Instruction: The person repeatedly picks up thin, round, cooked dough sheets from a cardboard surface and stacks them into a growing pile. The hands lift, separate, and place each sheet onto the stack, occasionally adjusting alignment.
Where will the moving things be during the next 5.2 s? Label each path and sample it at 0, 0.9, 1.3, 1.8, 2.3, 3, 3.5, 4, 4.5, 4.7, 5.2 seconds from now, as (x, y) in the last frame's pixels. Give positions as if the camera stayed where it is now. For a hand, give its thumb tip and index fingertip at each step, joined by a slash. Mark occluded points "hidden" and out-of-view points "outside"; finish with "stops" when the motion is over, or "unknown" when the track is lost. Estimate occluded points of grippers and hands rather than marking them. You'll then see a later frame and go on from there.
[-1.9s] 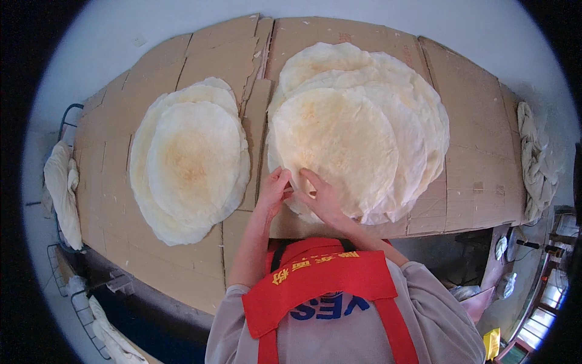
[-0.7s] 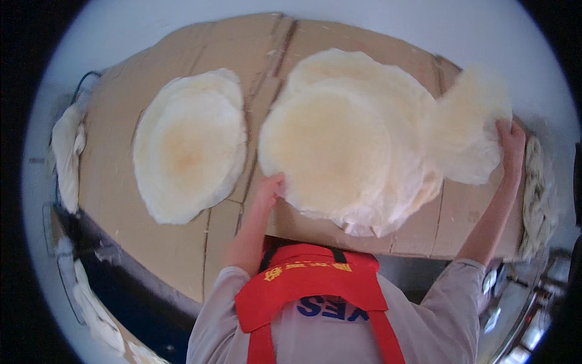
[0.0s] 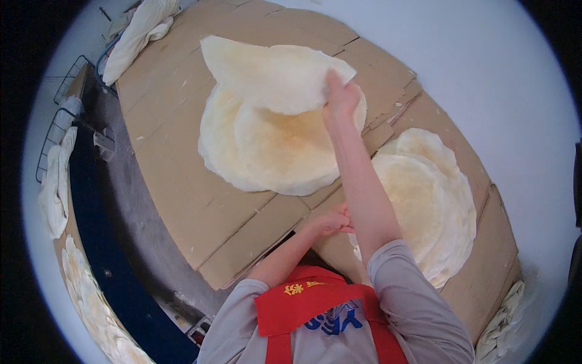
thin round dough sheet: (277, 77) (288, 84) stops
thin round dough sheet: (403, 205) (429, 226) (496, 259) (418, 189) (372, 130) (300, 131) stops
thin round dough sheet: hidden (389, 205) (407, 220) (416, 223) (427, 226) (427, 226) (420, 229) (486, 244) (432, 236) (427, 234) (424, 232)
left hand: (353, 225)/(363, 206) (358, 219)/(362, 196) (350, 201)/(350, 186) (357, 189)/(359, 189) (376, 74)/(372, 67) (343, 164)/(350, 127) (333, 206)/(341, 192) (331, 198)/(334, 192) (388, 228)/(391, 230) (383, 231)/(384, 231) (371, 228)/(376, 219)
right hand: (331, 74)/(329, 75) (444, 250)/(442, 246) (517, 266)/(520, 261) (384, 221)/(389, 198) (417, 241)/(422, 229) (424, 277)/(429, 269) (444, 236)/(451, 238) (498, 237)/(499, 239) (381, 248)/(392, 236) (369, 257)/(391, 237) (382, 236)/(400, 226)

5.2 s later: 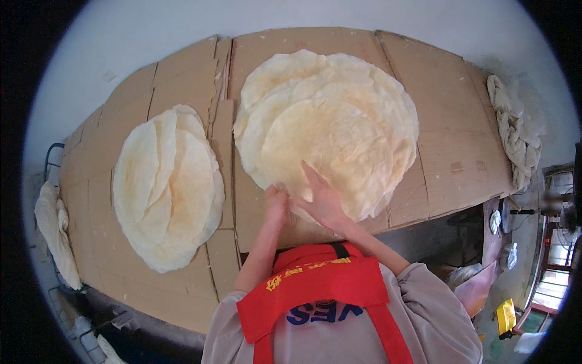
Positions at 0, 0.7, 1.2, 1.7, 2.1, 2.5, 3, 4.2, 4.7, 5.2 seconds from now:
thin round dough sheet: (323, 153) (409, 157) (427, 137) (137, 130) (177, 155) (181, 144) stops
thin round dough sheet: hidden (301, 182) (322, 164) (311, 177) (315, 176) (261, 189) (118, 178) (153, 202) stops
left hand: (290, 191)/(288, 177) (255, 182)/(254, 179) (260, 184)/(261, 184) (267, 194)/(272, 193) (269, 196)/(273, 194) (218, 154)/(224, 153) (96, 248)/(93, 233) (202, 246)/(196, 233) (220, 249)/(217, 241) (283, 190)/(280, 175)
right hand: (297, 192)/(303, 167) (435, 122)/(431, 118) (414, 114)/(397, 106) (162, 80)/(155, 76) (212, 144)/(216, 145) (260, 123)/(255, 103) (155, 184)/(137, 185) (335, 187)/(325, 168) (363, 152)/(364, 150) (319, 150)/(321, 147)

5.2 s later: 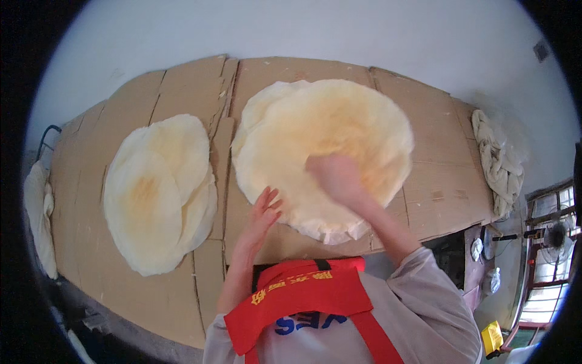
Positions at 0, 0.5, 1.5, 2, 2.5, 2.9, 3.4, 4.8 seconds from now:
thin round dough sheet: (341, 146) (298, 159) (409, 144) (315, 174) (300, 164) (393, 155) (326, 133) (326, 133)
thin round dough sheet: hidden (296, 215) (303, 189) (309, 199) (316, 211) (304, 195) (298, 192) (148, 188)
left hand: (276, 206)/(273, 193) (250, 215)/(252, 219) (248, 189)/(247, 196) (256, 203)/(262, 200) (271, 209)/(268, 198) (262, 203)/(265, 202) (263, 199)/(265, 193) (116, 209)/(114, 211)
right hand: (313, 171)/(314, 169) (319, 166)/(323, 169) (454, 134)/(456, 137) (317, 226)/(304, 212) (350, 171)/(346, 168) (358, 172)/(354, 164) (300, 253)/(291, 231) (300, 179)/(298, 170)

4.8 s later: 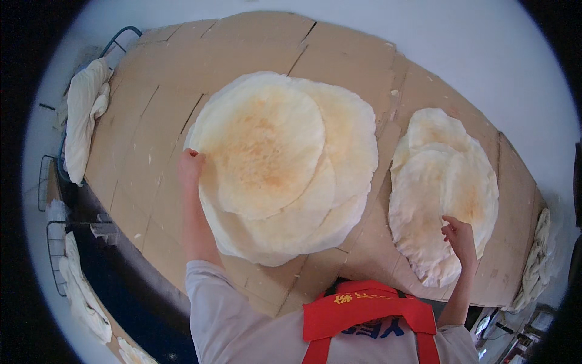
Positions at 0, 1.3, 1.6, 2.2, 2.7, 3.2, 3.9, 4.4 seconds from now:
thin round dough sheet: (468, 193) (468, 193) (468, 193) (468, 193) (468, 200) (476, 202) (474, 210) (457, 230)
thin round dough sheet: (259, 148) (261, 151) (257, 151) (242, 170) (271, 174) stops
left hand: (203, 157)/(197, 156) (200, 144)/(194, 138) (187, 144)/(185, 137) (222, 182)/(208, 170) (414, 215)/(411, 210) (450, 206)/(450, 205) (403, 209)/(409, 213) (403, 230)/(407, 233)
right hand: (445, 229)/(444, 218) (440, 226)/(438, 218) (440, 228)/(438, 220) (447, 232)/(451, 220) (443, 220)/(448, 216) (444, 221)/(450, 210) (510, 228)/(503, 219) (417, 256)/(428, 237)

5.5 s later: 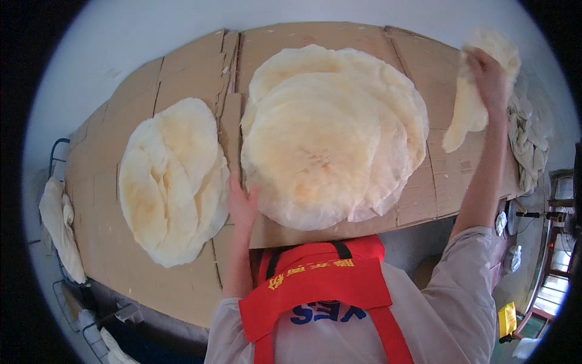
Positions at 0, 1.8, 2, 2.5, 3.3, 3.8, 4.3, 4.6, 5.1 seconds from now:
thin round dough sheet: (477, 91) (421, 132) (427, 121) (432, 107) (159, 167) (162, 196) (162, 196) (162, 196) hidden
thin round dough sheet: (311, 153) (292, 152) (179, 92) (137, 142) (153, 133) (164, 127) (164, 127) (164, 127) hidden
thin round dough sheet: hidden hidden (295, 166) (295, 166) (295, 166) (295, 166) (311, 149) (196, 72) (170, 169)
left hand: (251, 183)/(238, 171) (230, 160)/(233, 163) (111, 71)/(111, 75) (144, 177)/(142, 171) (134, 223)/(134, 219) (187, 195)/(184, 186) (255, 121)/(247, 102) (134, 116)/(133, 111) (145, 232)/(132, 206)
right hand: (472, 59)/(469, 50) (460, 104)/(461, 112) (476, 99)/(476, 104) (462, 73)/(459, 70) (149, 80)/(148, 70) (355, 139)/(363, 116) (342, 115)/(346, 110) (247, 52)/(233, 44) (337, 121)/(338, 114)

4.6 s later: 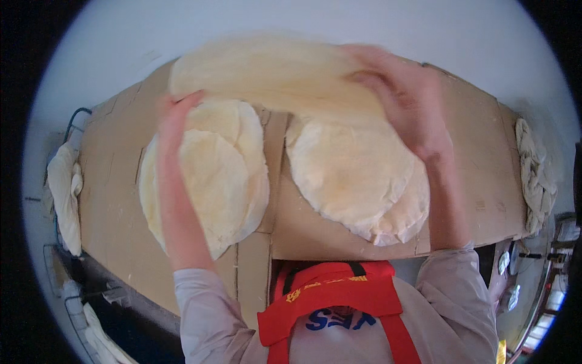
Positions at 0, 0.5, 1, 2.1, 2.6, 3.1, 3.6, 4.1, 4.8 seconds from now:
thin round dough sheet: (277, 75) (212, 160) (212, 160) (212, 160) (212, 160) (212, 160) (212, 160) (212, 160) hidden
thin round dough sheet: (350, 171) (350, 171) (378, 158) (361, 191) (364, 185) (376, 174) (440, 181) (450, 142) (208, 189)
thin round dough sheet: hidden hidden hidden hidden hidden (316, 180) (344, 184) stops
left hand: (200, 96)/(198, 91) (179, 216)/(172, 187) (260, 205)/(266, 188) (301, 198)/(314, 199) (302, 191)/(311, 194) (301, 200)/(297, 199) (339, 225)/(331, 185) (367, 191)/(379, 188) (188, 234)/(172, 228)
right hand: (363, 78)/(350, 66) (386, 152)/(387, 146) (389, 160)/(397, 154) (333, 229)/(334, 208) (331, 211)/(332, 210) (402, 179)/(398, 180) (481, 187)/(479, 185) (416, 75)/(404, 78) (263, 178)/(262, 182)

